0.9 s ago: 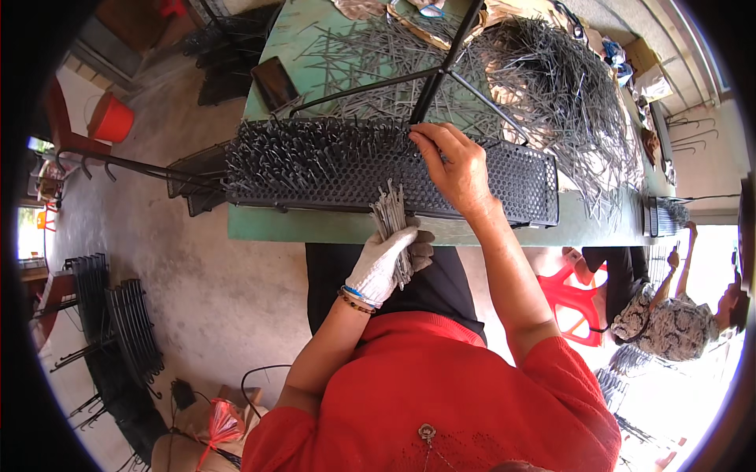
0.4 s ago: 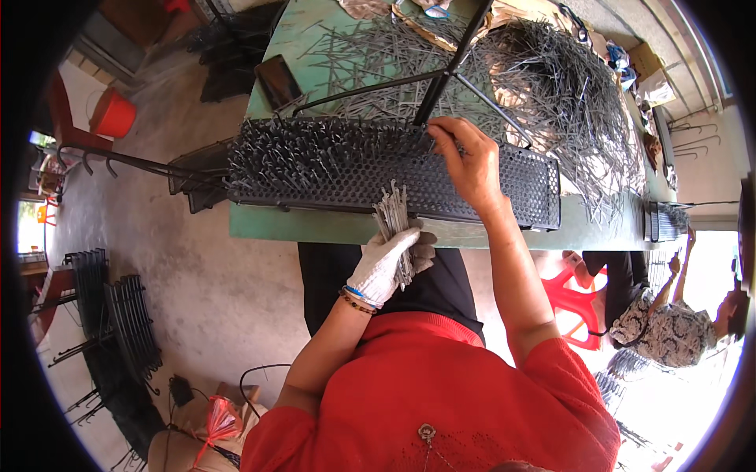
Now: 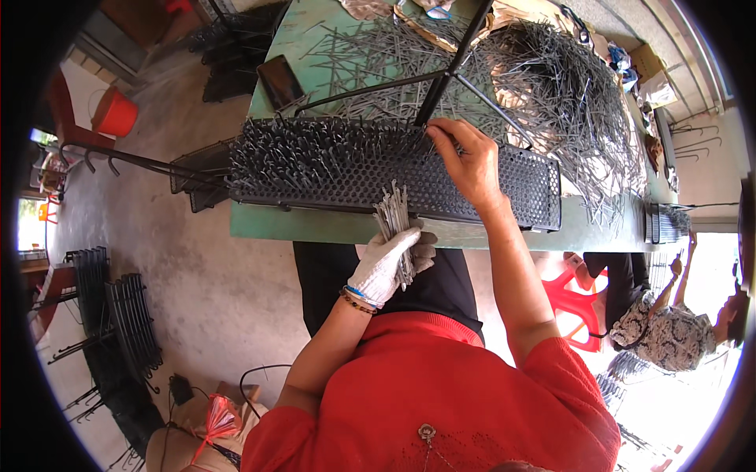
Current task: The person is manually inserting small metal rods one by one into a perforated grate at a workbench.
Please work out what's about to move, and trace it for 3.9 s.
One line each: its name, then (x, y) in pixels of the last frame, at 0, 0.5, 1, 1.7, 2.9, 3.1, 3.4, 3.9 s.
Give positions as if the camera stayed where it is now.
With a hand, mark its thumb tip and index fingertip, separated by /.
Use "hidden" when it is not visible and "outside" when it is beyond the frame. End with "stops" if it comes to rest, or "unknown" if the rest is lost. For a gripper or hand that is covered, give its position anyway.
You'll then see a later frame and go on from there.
bundle of thin gray metal rods: (397, 230) (396, 230) (397, 231) (394, 232) (386, 231) (377, 233) stops
thin gray metal rod: hidden hidden hidden hidden (394, 201) (396, 189) (398, 144) (387, 141)
left hand: (411, 232)/(419, 227) (412, 232)/(420, 227) (409, 231)/(418, 229) (406, 232)/(414, 230) (403, 234)/(412, 235) (394, 235)/(403, 237) (382, 230)/(394, 233) (383, 235)/(391, 239)
right hand: (434, 134)/(433, 123) (424, 142)/(423, 132) (432, 140)/(435, 129) (434, 146)/(434, 133) (397, 180)/(399, 176) (406, 160)/(404, 162) (403, 130)/(403, 128) (400, 131)/(403, 122)

